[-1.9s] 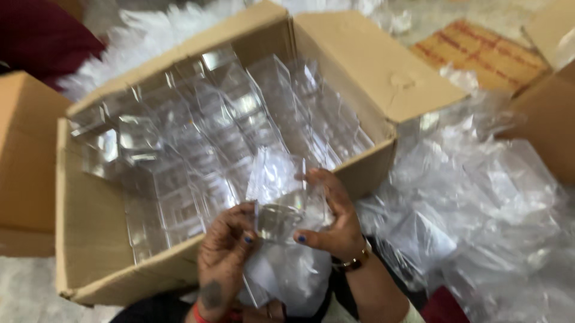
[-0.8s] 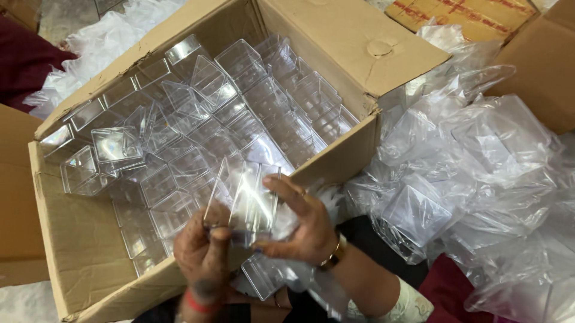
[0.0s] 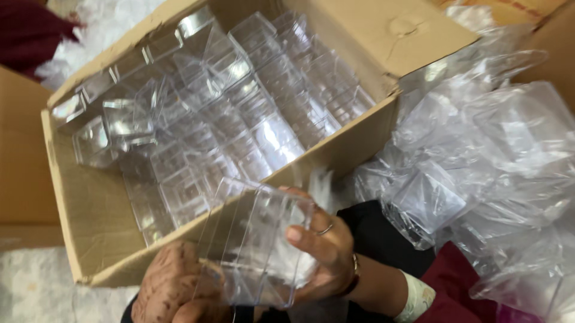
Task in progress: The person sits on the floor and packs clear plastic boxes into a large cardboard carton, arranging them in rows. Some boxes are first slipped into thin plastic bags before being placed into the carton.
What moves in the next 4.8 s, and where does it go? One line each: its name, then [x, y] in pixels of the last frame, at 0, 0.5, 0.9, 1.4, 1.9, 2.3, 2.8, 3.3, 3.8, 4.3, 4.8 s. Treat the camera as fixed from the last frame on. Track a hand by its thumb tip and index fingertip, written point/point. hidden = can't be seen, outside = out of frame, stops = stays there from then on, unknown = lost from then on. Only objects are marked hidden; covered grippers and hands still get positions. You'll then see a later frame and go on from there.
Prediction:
clear plastic box: [265, 242] [279, 218] [259, 222] [254, 221] [256, 226] [243, 239] [252, 225] [323, 173] [320, 162] [343, 143] [357, 130]
clear plastic lid: [225, 256] [254, 252] [243, 240] [228, 238] [221, 243] [214, 249] [228, 248] [60, 207] hidden hidden hidden
bunch of thin plastic bags: [301, 269] [317, 272] [293, 305] [295, 303] [283, 294] [291, 278] [282, 305] [327, 233] [320, 226] [319, 212] [330, 218]
left hand: [205, 298]/[207, 275] [209, 231]/[227, 237] [222, 256]/[235, 256] [227, 259]/[232, 258] [205, 276]/[227, 271] [183, 259]/[209, 243] [221, 269]/[226, 273] [80, 253]/[78, 243] [284, 200]/[281, 122] [283, 126]/[276, 100] [268, 146]/[269, 123]
right hand: [270, 300]/[292, 226] [274, 269]/[288, 225] [288, 282]/[274, 173] [273, 290]/[271, 194] [272, 284]/[280, 211] [264, 291]/[252, 240] [278, 285]/[263, 201] [371, 178]/[356, 125] [339, 178]/[344, 123] [336, 171]/[345, 115] [369, 162]/[365, 107]

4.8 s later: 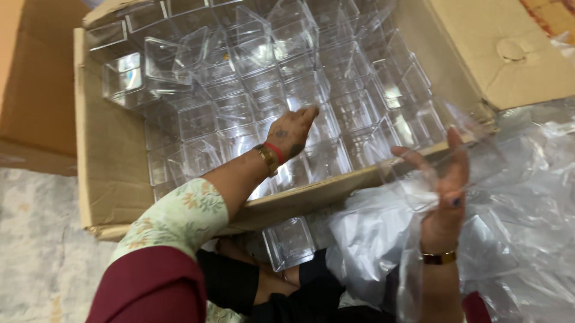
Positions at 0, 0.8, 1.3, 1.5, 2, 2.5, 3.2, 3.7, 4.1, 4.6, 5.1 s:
clear plastic box: [440, 157] [395, 167] [368, 191] [363, 185] [360, 186] [360, 187] [356, 174] [316, 216] [320, 217] [326, 219] [312, 219]
clear plastic lid: hidden [328, 107] [336, 190] [332, 186] [330, 188] [329, 188] [322, 182] [281, 230] [283, 231] [290, 233] [281, 232]
bunch of thin plastic bags: [377, 242] [370, 246] [369, 259] [365, 256] [364, 265] [366, 265] [362, 259] [352, 299] [334, 308] [347, 312] [343, 316]
left hand: [305, 135]/[315, 111] [328, 129]/[319, 63] [338, 214]/[320, 128] [344, 206]/[322, 131] [338, 212]/[323, 139] [340, 211]/[323, 141] [345, 220]/[328, 142] [309, 262]/[284, 172] [294, 252]/[258, 184] [300, 243]/[256, 171] [290, 251]/[257, 175]
right hand: [454, 201]/[451, 132] [402, 198]/[410, 143] [390, 217]/[380, 153] [386, 217]/[377, 155] [387, 217]/[374, 152] [385, 219]/[369, 158] [377, 218]/[362, 149] [352, 258]/[329, 169] [335, 258]/[325, 170] [346, 247]/[338, 174] [332, 259]/[319, 183]

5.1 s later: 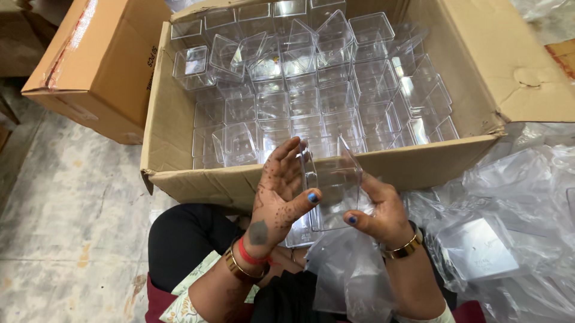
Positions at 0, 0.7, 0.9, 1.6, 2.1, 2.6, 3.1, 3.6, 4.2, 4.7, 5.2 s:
clear plastic box: [335, 184] [322, 190] [322, 218] [299, 225] stops
clear plastic box: hidden hidden hidden hidden hidden [403, 162] [394, 152] [355, 189] [358, 175] [356, 170] [352, 176]
clear plastic lid: hidden hidden hidden hidden hidden hidden [298, 40] [320, 170] [330, 177] [329, 170] [322, 169]
bunch of thin plastic bags: [350, 269] [368, 244] [381, 230] [369, 236] [361, 220] [369, 202] [363, 198] [344, 242] [351, 257] [352, 258] [345, 258]
left hand: [316, 195]/[296, 139] [331, 224]/[309, 159] [321, 249]/[336, 207] [271, 123]/[262, 99] [287, 123]/[280, 99] [314, 54]/[301, 26] [307, 48]/[293, 51] [300, 166]/[321, 136] [343, 205]/[325, 153] [341, 201]/[323, 150] [345, 206]/[320, 156]
right hand: [348, 216]/[344, 159] [374, 195]/[369, 157] [393, 177]/[389, 148] [372, 182]/[375, 158] [367, 184]/[374, 144] [420, 176]/[401, 136] [394, 183]/[403, 140] [392, 230]/[358, 158] [374, 216]/[374, 151] [368, 218]/[354, 160] [362, 214]/[356, 157]

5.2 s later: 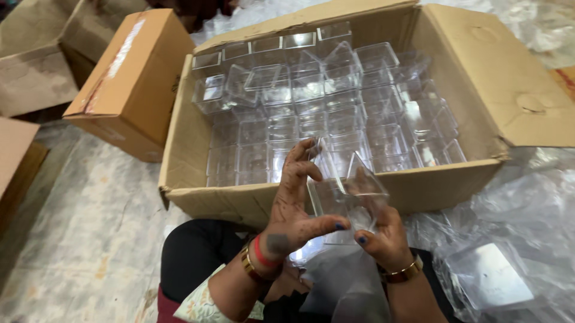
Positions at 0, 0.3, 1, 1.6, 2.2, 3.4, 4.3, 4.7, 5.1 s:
clear plastic box: [352, 197] [361, 198] [352, 197] [351, 195] [351, 192] [320, 221] [302, 228] stops
bunch of thin plastic bags: [346, 278] [344, 272] [345, 276] [349, 275] [351, 276] [383, 252] [349, 284] [342, 294] [357, 313]
left hand: [344, 226]/[320, 178] [329, 211]/[313, 159] [338, 224]/[322, 168] [335, 222]/[320, 168] [336, 222]/[321, 169] [316, 252]/[317, 195] [343, 250]/[346, 249] [334, 261]/[333, 258] [333, 252]/[339, 263]
right hand: [361, 235]/[359, 179] [377, 235]/[377, 174] [367, 239]/[356, 184] [368, 235]/[368, 172] [368, 234]/[359, 177] [386, 209]/[393, 182] [365, 252]/[362, 246] [360, 264]/[359, 261] [408, 307]/[409, 315]

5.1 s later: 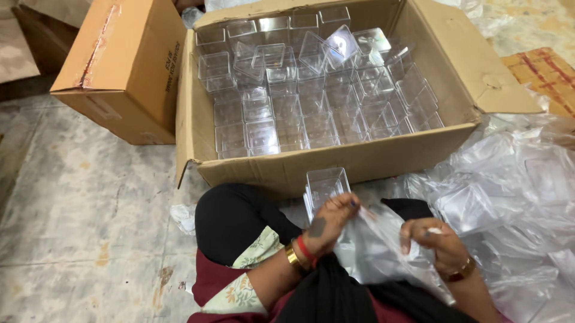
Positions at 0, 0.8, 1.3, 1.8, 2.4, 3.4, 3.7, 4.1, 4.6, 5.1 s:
clear plastic box: [327, 188] [329, 190] [328, 196] [319, 209] hidden hidden hidden hidden hidden hidden
bunch of thin plastic bags: [382, 247] [347, 225] [338, 231] [337, 249] [498, 281] [368, 202] [372, 203] [371, 204] [363, 235] [339, 231]
left hand: [359, 203]/[364, 211] [308, 193]/[304, 186] [305, 201]/[307, 190] [295, 186]/[298, 181] [324, 181]/[317, 166] [356, 192]/[354, 185] [350, 182]/[349, 188] [349, 180]/[351, 186] [308, 202]/[308, 200] [301, 201]/[303, 199]
right hand: [421, 235]/[419, 243] [356, 191]/[354, 179] [355, 205]/[346, 195] [343, 202]/[342, 194] outside [395, 178]/[366, 162] [371, 181]/[366, 179] [386, 183]/[379, 191] [365, 213]/[365, 211] [347, 202]/[342, 193]

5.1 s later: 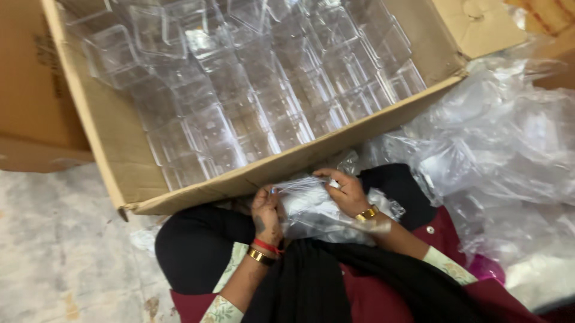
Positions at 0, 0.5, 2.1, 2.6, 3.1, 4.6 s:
bunch of thin plastic bags: [323, 215] [323, 220] hidden [499, 204] [515, 214] [367, 221]
left hand: [276, 191]/[278, 188] [273, 194]/[274, 185] [318, 264]/[331, 242] [319, 263]/[335, 236] [322, 252]/[340, 218] [300, 186]/[302, 190]

